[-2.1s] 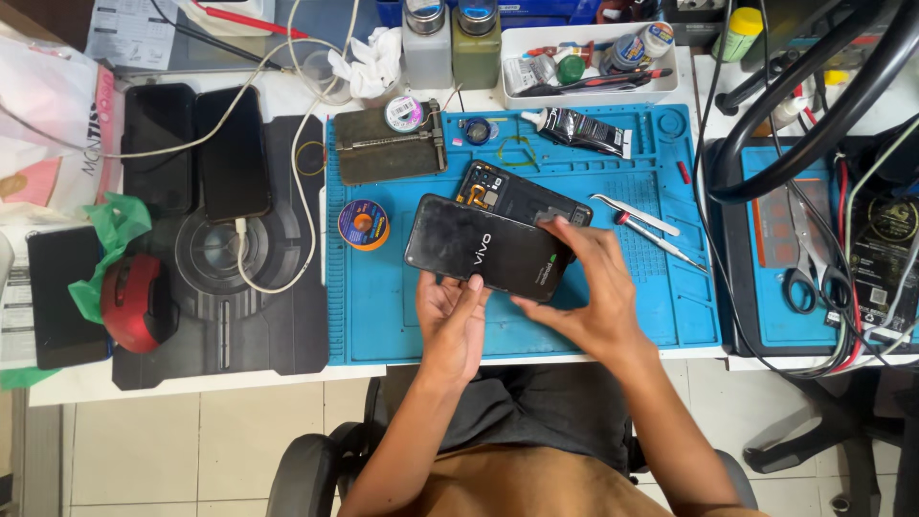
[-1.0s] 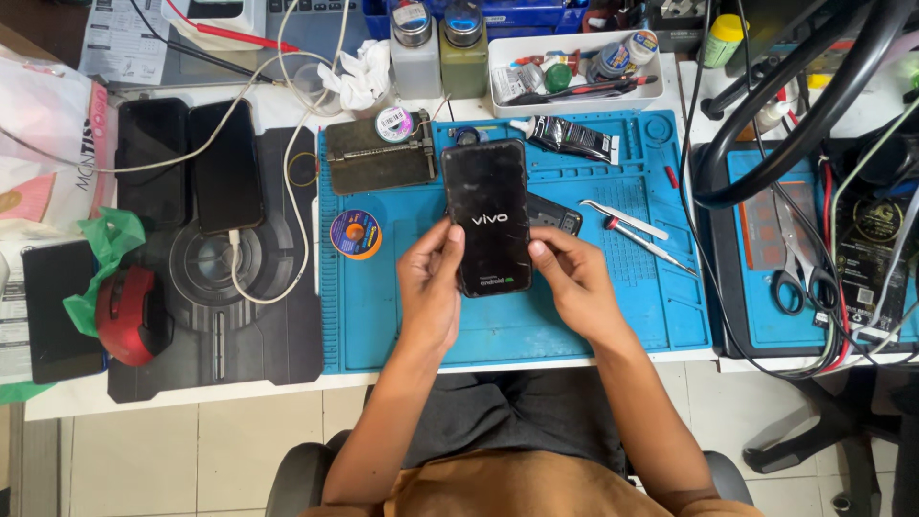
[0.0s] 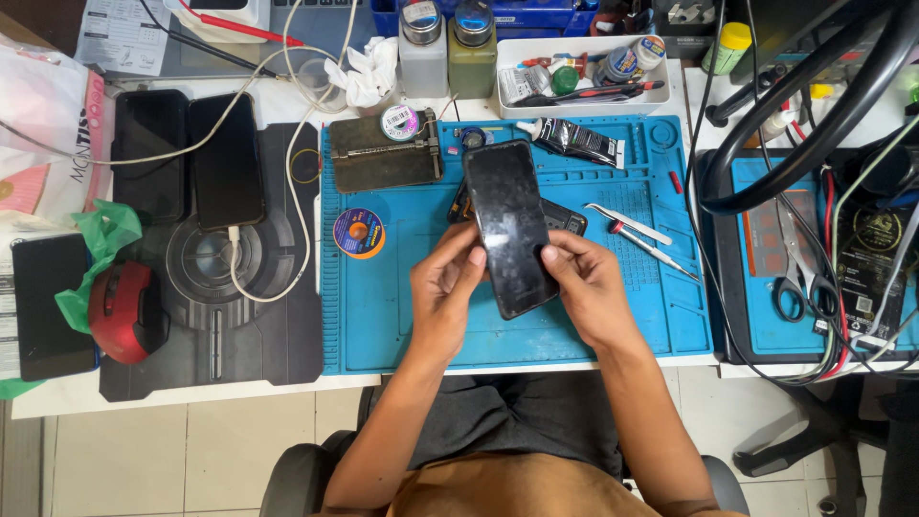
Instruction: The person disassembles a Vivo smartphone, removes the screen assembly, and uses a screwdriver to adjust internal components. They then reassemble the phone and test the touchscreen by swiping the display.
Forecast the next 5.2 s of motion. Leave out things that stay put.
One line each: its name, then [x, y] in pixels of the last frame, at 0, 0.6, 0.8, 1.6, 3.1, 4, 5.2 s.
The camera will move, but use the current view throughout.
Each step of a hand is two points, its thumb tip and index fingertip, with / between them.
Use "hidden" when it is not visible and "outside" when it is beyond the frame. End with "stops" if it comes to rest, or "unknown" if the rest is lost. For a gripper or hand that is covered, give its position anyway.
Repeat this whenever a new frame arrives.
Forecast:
black Vivo smartphone without back cover: [511, 228] [573, 268] [593, 293] [629, 302] [630, 305] [643, 287] [639, 250]
left hand: [481, 253]/[490, 221] [561, 286]/[535, 233] [583, 306]/[566, 274] [626, 321]/[608, 299] [604, 306]/[603, 309] [617, 295]/[614, 289] [629, 282]/[620, 265]
right hand: [545, 248]/[526, 238] [575, 288]/[531, 278] [594, 331]/[563, 309] [671, 308]/[660, 292] [665, 294]/[654, 298] [677, 291]/[672, 282] [676, 284]/[672, 282]

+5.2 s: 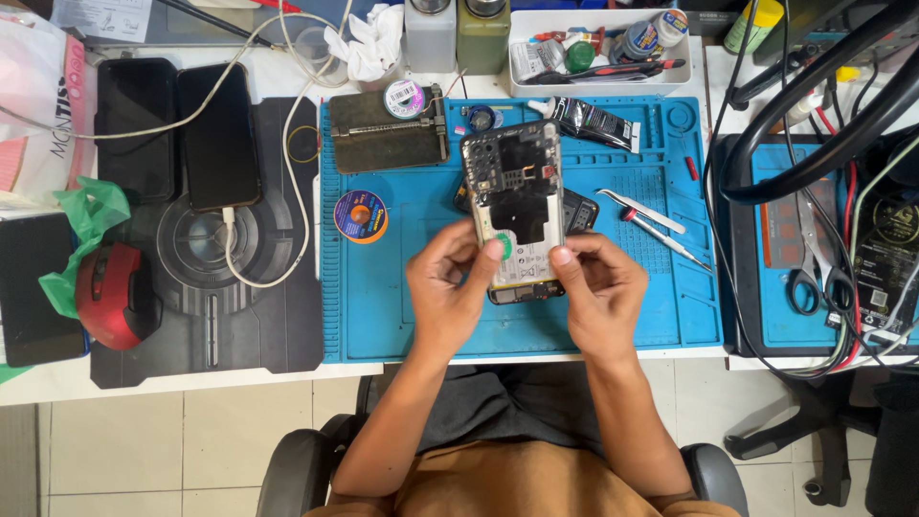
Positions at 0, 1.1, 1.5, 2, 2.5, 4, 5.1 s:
black Vivo smartphone without back cover: [515, 213] [529, 192] [527, 200] [525, 204] [512, 235] [486, 191] [515, 165]
left hand: [495, 247]/[492, 228] [522, 257]/[513, 258] [523, 264]/[517, 270] [509, 258]/[507, 261] [490, 253]/[492, 263] [469, 221]/[493, 153] [518, 206]/[487, 145]
right hand: [557, 252]/[556, 250] [567, 248]/[570, 216] [568, 254]/[571, 225] [564, 264]/[569, 239] [560, 286]/[564, 258] [497, 251]/[514, 223] [516, 250]/[538, 216]

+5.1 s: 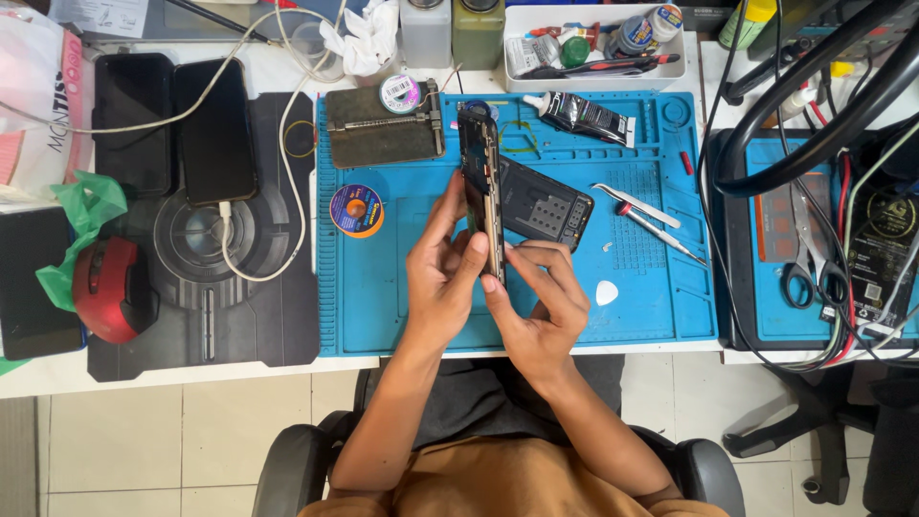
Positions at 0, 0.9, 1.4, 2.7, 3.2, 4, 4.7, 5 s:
black Vivo smartphone without back cover: [482, 194] [491, 225] [501, 219] [537, 156] [533, 159] [516, 142] [525, 154] [529, 151]
left hand: [486, 234]/[457, 173] [436, 218]/[521, 214] [450, 223]/[491, 228] [503, 171]/[504, 185] [495, 158]/[489, 172] [483, 147]/[483, 158] [493, 163]/[493, 172] [499, 163]/[497, 172]
right hand: [484, 277]/[505, 245] [527, 276]/[564, 231] [538, 247]/[535, 228] [574, 175]/[573, 170] [566, 186]/[564, 175] [550, 163]/[546, 147] [560, 172]/[556, 162] [565, 172]/[560, 162]

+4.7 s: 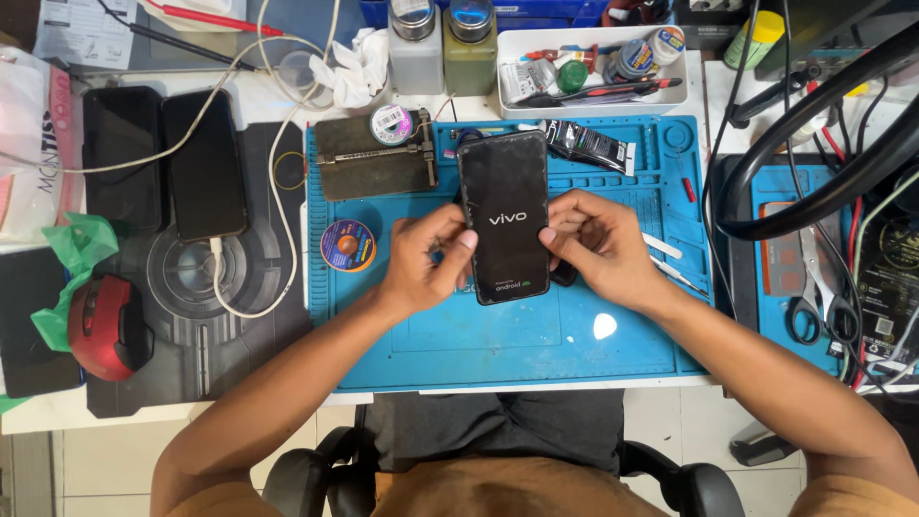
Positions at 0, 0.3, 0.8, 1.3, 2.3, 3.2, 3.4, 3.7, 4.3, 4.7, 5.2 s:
black Vivo smartphone without back cover: [507, 218] [512, 216] [517, 215] [520, 216] [526, 209] [520, 214] [515, 225] [504, 217] [518, 223] [530, 217] [535, 215]
left hand: [472, 232]/[473, 239] [479, 230]/[478, 238] [484, 228]/[482, 241] [489, 231]/[489, 239] [495, 221]/[504, 216] [529, 276]/[516, 197] [518, 246]/[536, 224] [501, 230]/[529, 219] [505, 244]/[522, 226] [504, 235]/[521, 221] [519, 245]/[524, 219]
right hand: [544, 235]/[541, 224] [550, 235]/[545, 225] [556, 234]/[553, 224] [559, 234]/[554, 226] [560, 247]/[561, 221] [536, 272]/[535, 223] [547, 263]/[552, 246] [547, 245]/[560, 221] [554, 249]/[543, 233] [566, 231]/[550, 218] [561, 238]/[557, 222]

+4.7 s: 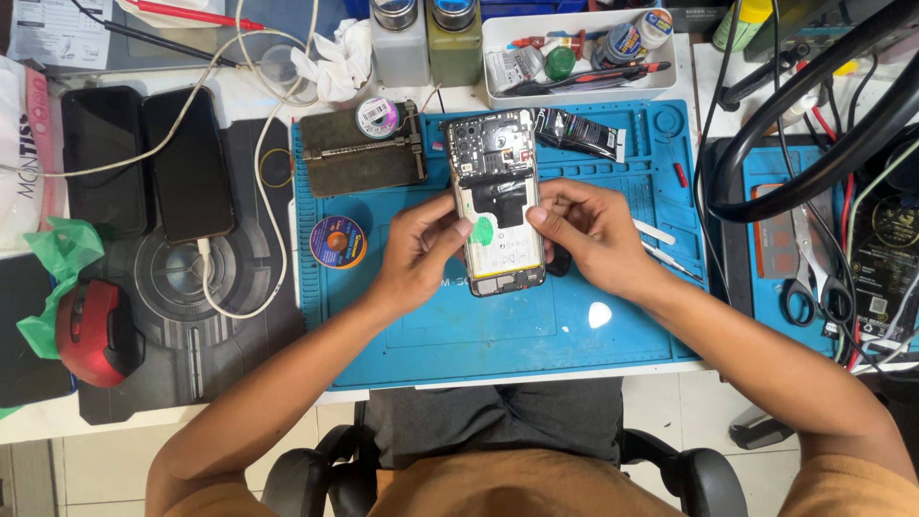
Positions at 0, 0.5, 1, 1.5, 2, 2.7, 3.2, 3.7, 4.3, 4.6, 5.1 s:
black Vivo smartphone without back cover: [497, 203] [502, 201] [497, 188] [501, 187] [502, 185] [509, 207] [506, 214] [508, 223] [506, 224] [504, 220] [503, 215]
left hand: [470, 222]/[488, 208] [487, 232]/[491, 205] [478, 237]/[483, 184] [495, 245]/[492, 191] [494, 253]/[493, 182] [491, 233]/[495, 220] [479, 223]/[488, 225] [487, 234]/[492, 233] [487, 229]/[494, 227] stops
right hand: [533, 216]/[518, 203] [529, 224]/[525, 208] [539, 227]/[518, 171] [531, 239]/[523, 170] [536, 242]/[524, 168] [539, 226]/[540, 214] [545, 217]/[538, 216] [538, 224]/[534, 224] [534, 231]/[528, 222] [533, 246]/[528, 216] [531, 258]/[521, 211]

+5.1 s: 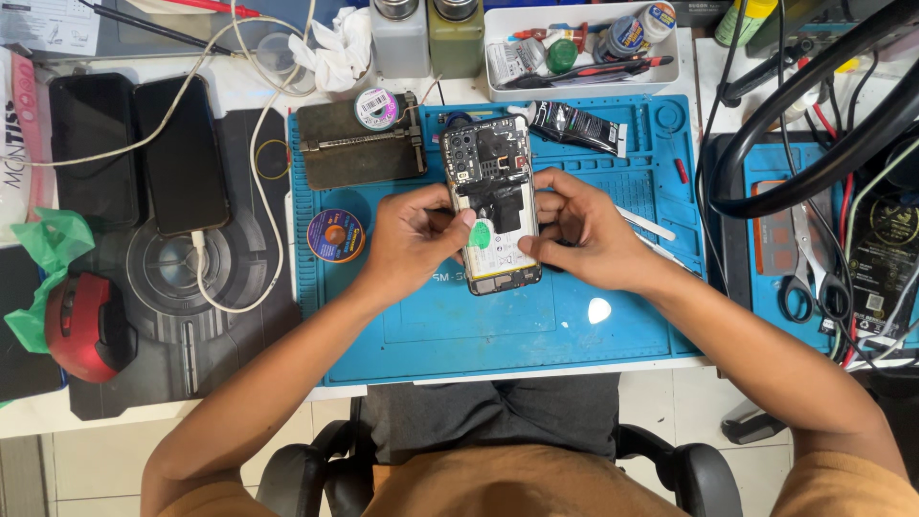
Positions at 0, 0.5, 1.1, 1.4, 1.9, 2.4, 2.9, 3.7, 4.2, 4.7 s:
black Vivo smartphone without back cover: [494, 205] [493, 197] [542, 206] [536, 212] [524, 223] [495, 199] [506, 179] [539, 141] [543, 138] [545, 136]
left hand: [473, 218]/[479, 214] [473, 213]/[484, 205] [475, 220]/[437, 149] [493, 230]/[479, 164] [488, 236]/[491, 223] [464, 202]/[467, 200] [479, 215]/[475, 182] [491, 219]/[485, 197] stops
right hand: [521, 249]/[512, 201] [522, 243]/[516, 158] [589, 221]/[489, 194] [606, 228]/[496, 227] [607, 228]/[492, 241] [553, 202]/[497, 198] [541, 208]/[511, 194] [560, 181]/[530, 162] stops

